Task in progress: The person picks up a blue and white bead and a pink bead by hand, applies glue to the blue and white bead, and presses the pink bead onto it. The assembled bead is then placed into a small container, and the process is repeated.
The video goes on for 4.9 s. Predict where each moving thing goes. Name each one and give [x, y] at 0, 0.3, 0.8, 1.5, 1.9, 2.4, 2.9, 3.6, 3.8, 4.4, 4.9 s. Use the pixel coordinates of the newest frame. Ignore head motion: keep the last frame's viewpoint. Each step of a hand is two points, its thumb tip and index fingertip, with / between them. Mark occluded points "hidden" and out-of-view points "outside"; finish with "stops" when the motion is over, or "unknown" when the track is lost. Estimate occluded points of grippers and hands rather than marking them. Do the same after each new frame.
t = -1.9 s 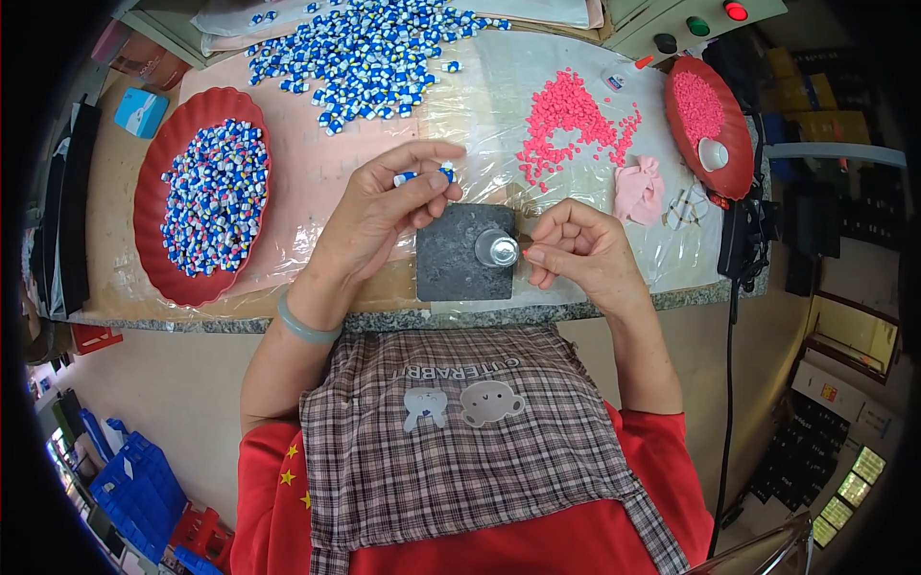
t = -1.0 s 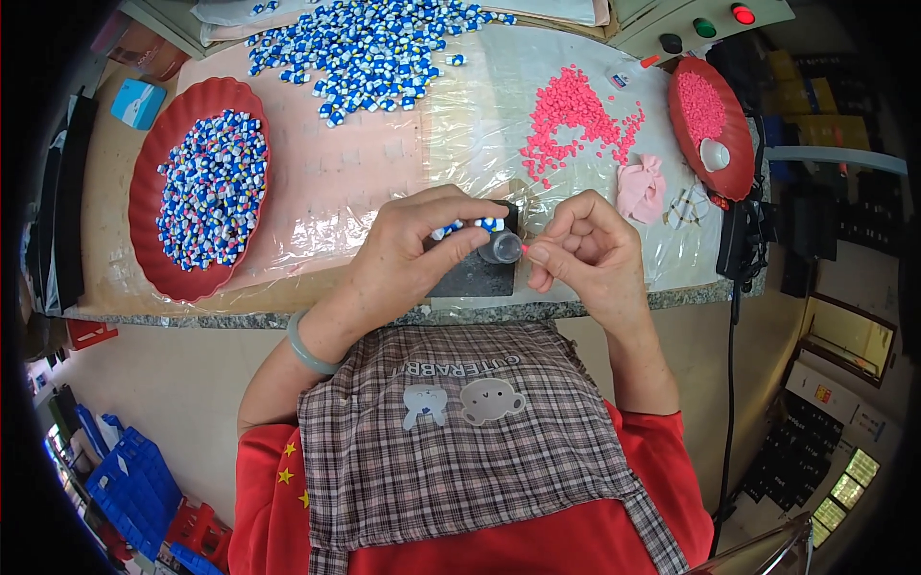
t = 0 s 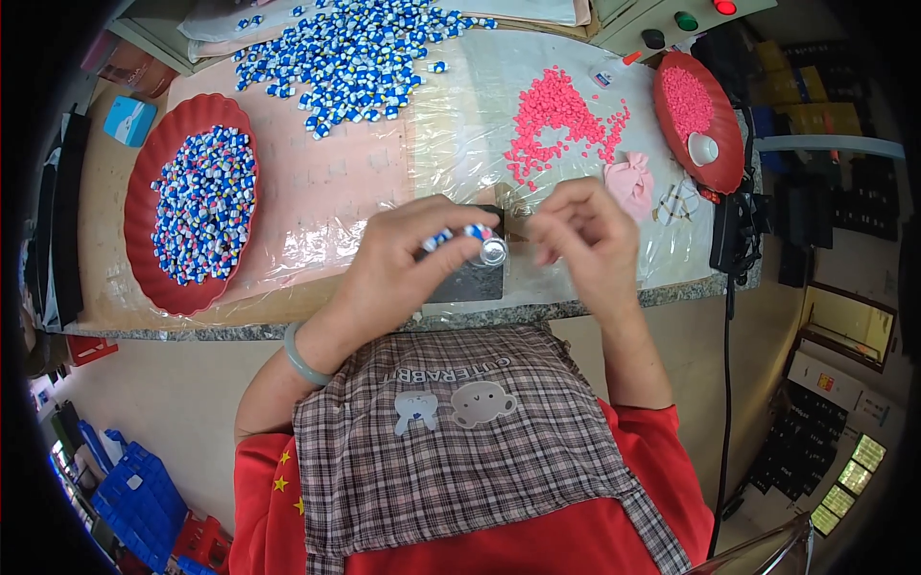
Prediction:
handful of blue and white beads: [455, 236] [391, 214] [332, 148] hidden hidden hidden [404, 163] [403, 224] [403, 230] [402, 220] [427, 245]
blue and white bead: hidden hidden hidden hidden [407, 128] [412, 139] [433, 164] [441, 197] [435, 200] [445, 218] [478, 242]
small pink bead: hidden hidden hidden hidden [545, 235] [541, 237] [537, 243] [529, 251] [525, 255] [509, 261] [506, 258]
left hand: [471, 244]/[480, 220] [384, 183]/[412, 188] [366, 128]/[379, 117] [398, 114]/[384, 108] [405, 135]/[401, 117] [407, 146]/[407, 128] [434, 177]/[427, 159] [428, 193]/[454, 194] [429, 194]/[451, 196] [434, 217]/[451, 208] [470, 251]/[482, 231]
right hand: [532, 217]/[542, 208] [552, 192]/[553, 184] [539, 196]/[546, 191] [542, 195]/[537, 184] [561, 205]/[555, 195] [553, 235]/[550, 224] [546, 233]/[545, 229] [534, 250]/[528, 242] [530, 254]/[524, 236] [516, 259]/[519, 231] [515, 255]/[523, 227]

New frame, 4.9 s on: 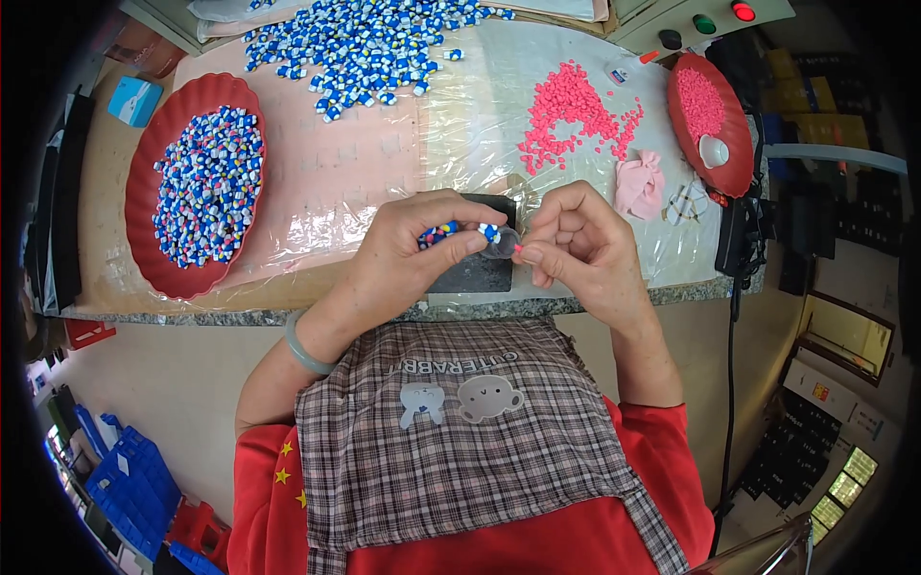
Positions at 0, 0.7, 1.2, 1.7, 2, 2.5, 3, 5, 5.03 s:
handful of blue and white beads: [437, 234] [439, 234] [440, 234] [394, 227] [207, 172] hidden hidden hidden hidden
blue and white bead: [489, 233] [497, 245] [487, 232] [422, 198] hidden hidden hidden hidden hidden
left hand: [481, 242]/[493, 222] [491, 251]/[504, 229] [476, 239]/[488, 222] [394, 188]/[426, 183] [234, 145]/[241, 139] [332, 122]/[339, 89] [406, 137]/[415, 94] [480, 238]/[492, 217] [481, 240]/[494, 220]
right hand: [527, 248]/[536, 219] [508, 245]/[522, 220] [555, 209]/[567, 196] [566, 168]/[571, 163] [576, 178]/[576, 177] [574, 196]/[569, 191] [569, 205]/[564, 193] [527, 247]/[550, 223] [526, 246]/[549, 222]

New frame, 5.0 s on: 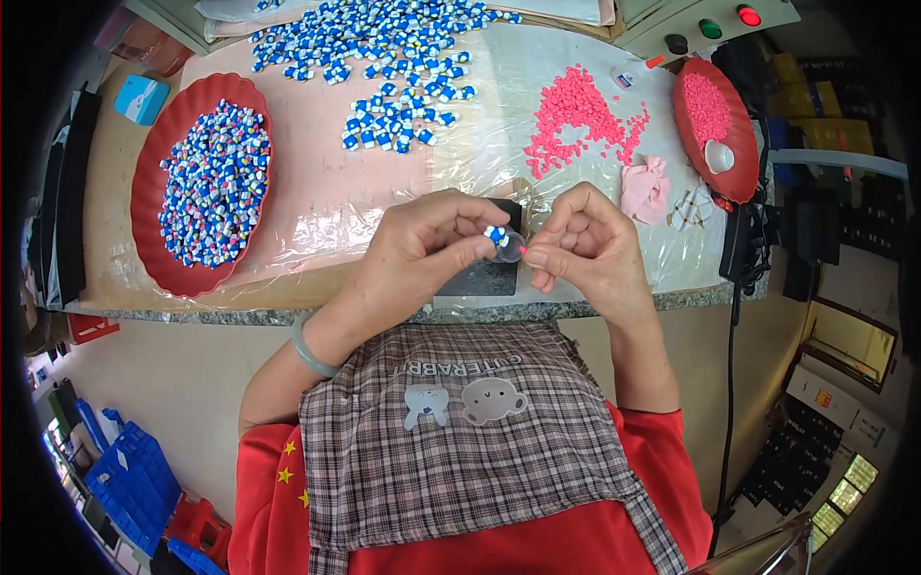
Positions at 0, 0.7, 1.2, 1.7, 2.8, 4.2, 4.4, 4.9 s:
blue and white bead: [497, 236] [503, 255] [417, 179] [375, 145] hidden [455, 238] [418, 215] [339, 167]
blue and white bead: hidden hidden hidden [424, 137] [446, 188] [497, 238] [447, 199] hidden
small pink bead: [522, 250] [461, 208] [419, 181] hidden hidden hidden hidden hidden
small pink bead: hidden hidden hidden hidden [526, 253] [504, 242] [450, 197] hidden
left hand: [486, 243]/[499, 223] [493, 259]/[508, 239] [411, 187]/[436, 171] [405, 142]/[414, 129] [439, 178]/[449, 175] [492, 246]/[498, 228] [433, 198]/[447, 185] [368, 152]/[370, 141]
right hand: [531, 250]/[554, 226] [510, 259]/[536, 240] [572, 177]/[575, 168] [572, 183]/[574, 179] [533, 249]/[537, 223] [514, 243]/[524, 222] [574, 185]/[581, 180] [574, 175]/[576, 169]

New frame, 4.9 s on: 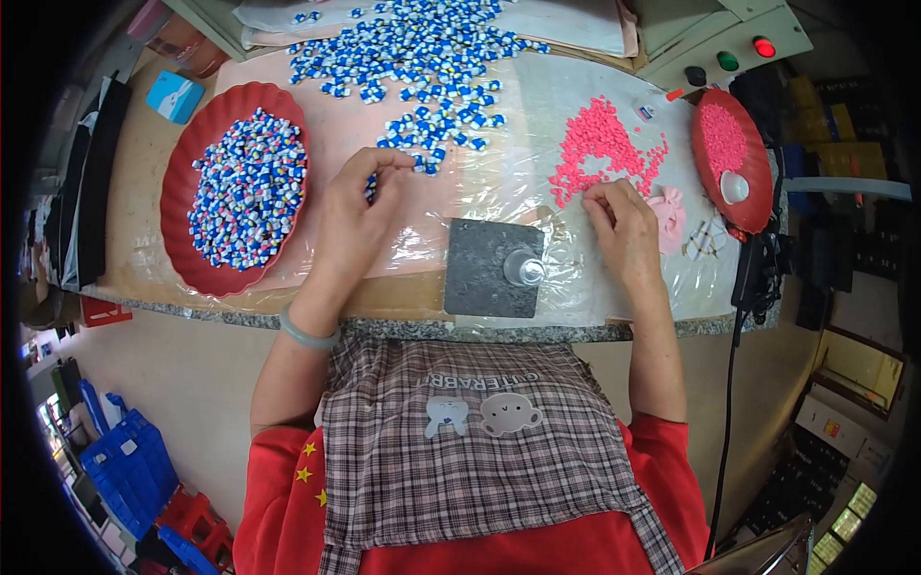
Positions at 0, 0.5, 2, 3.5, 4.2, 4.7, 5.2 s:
blue and white bead: [371, 184] hidden [424, 217] hidden [430, 230] [389, 186] hidden
blue and white bead: hidden [426, 165] [467, 212] [520, 274] [465, 227] hidden hidden
small pink bead: hidden [579, 211] [549, 276] hidden [466, 227] hidden hidden
left hand: [400, 172]/[403, 161] [425, 177]/[424, 162] [467, 225]/[474, 207] [512, 281]/[524, 261] [457, 229]/[472, 217] [420, 181]/[436, 181] [452, 165]/[460, 149]
right hand: [593, 203]/[595, 198] [601, 218]/[596, 206] [555, 281]/[568, 255] [528, 277]/[549, 254] [583, 215]/[588, 203] [563, 209]/[567, 203] [570, 235]/[565, 228]

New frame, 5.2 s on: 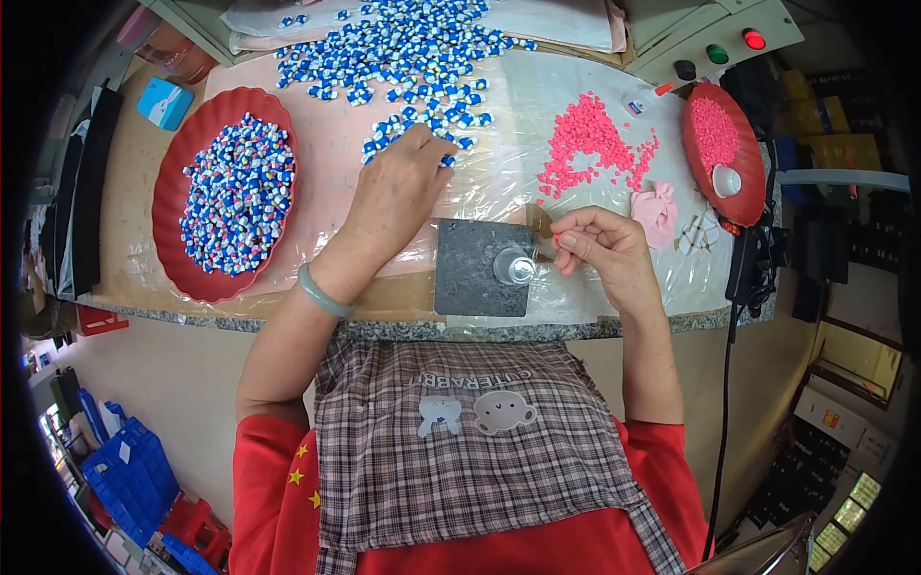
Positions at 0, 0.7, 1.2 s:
blue and white bead: [448, 161] [464, 198] [468, 213]
small pink bead: [555, 239] [542, 268] [535, 276]
left hand: [443, 166]/[451, 150] [452, 194]/[471, 187] [459, 213]/[474, 201]
right hand: [563, 233]/[557, 227] [548, 268]/[552, 257] [543, 275]/[554, 265]

